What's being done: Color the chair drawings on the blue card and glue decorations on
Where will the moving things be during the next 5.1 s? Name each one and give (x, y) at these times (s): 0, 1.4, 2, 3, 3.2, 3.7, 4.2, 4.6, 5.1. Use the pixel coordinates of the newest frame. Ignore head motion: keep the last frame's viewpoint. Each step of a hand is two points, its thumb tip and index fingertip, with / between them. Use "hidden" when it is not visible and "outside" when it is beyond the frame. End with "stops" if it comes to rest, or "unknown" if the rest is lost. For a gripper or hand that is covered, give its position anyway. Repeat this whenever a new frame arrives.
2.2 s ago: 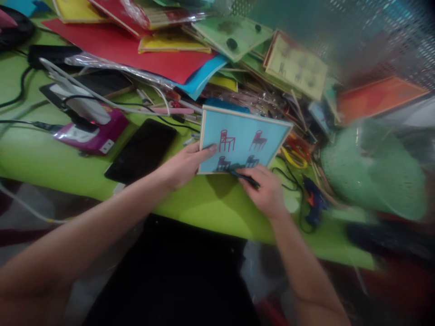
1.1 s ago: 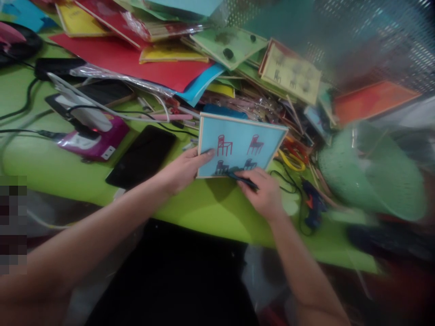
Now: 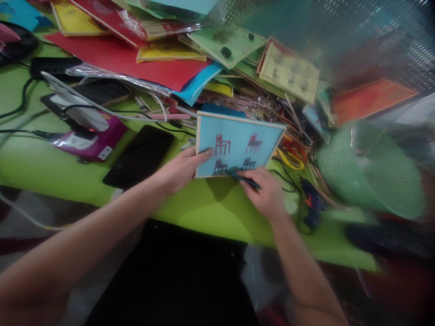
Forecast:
blue card with chair drawings: (237, 147) (237, 147) (237, 146) (221, 166) (212, 175) (223, 182) (225, 179) stops
teal marker pen: (246, 180) (248, 177) (246, 177) (272, 161) (270, 167) (266, 167) (244, 167) (241, 173) (241, 173)
left hand: (215, 149)/(220, 146) (215, 148)/(220, 147) (215, 149)/(221, 148) (198, 162)/(194, 139) (188, 179)/(176, 141) (193, 205)/(202, 176) (196, 206)/(202, 187) (193, 208)/(202, 198) (194, 208)/(202, 199)
right hand: (243, 179)/(237, 176) (245, 176)/(239, 172) (242, 176)/(237, 170) (270, 173)/(266, 167) (265, 174)/(268, 161) (255, 172)/(262, 154) (243, 163)/(237, 163) (232, 171)/(237, 172) (232, 172)/(235, 172)

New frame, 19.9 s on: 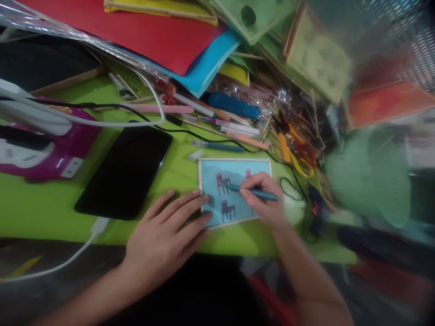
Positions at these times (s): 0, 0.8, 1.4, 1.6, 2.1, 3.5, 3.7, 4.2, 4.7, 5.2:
right hand: (241, 191)/(244, 191) (246, 185)/(250, 188) (247, 183)/(250, 186) (245, 186)/(249, 187) (239, 190)/(243, 189) stops

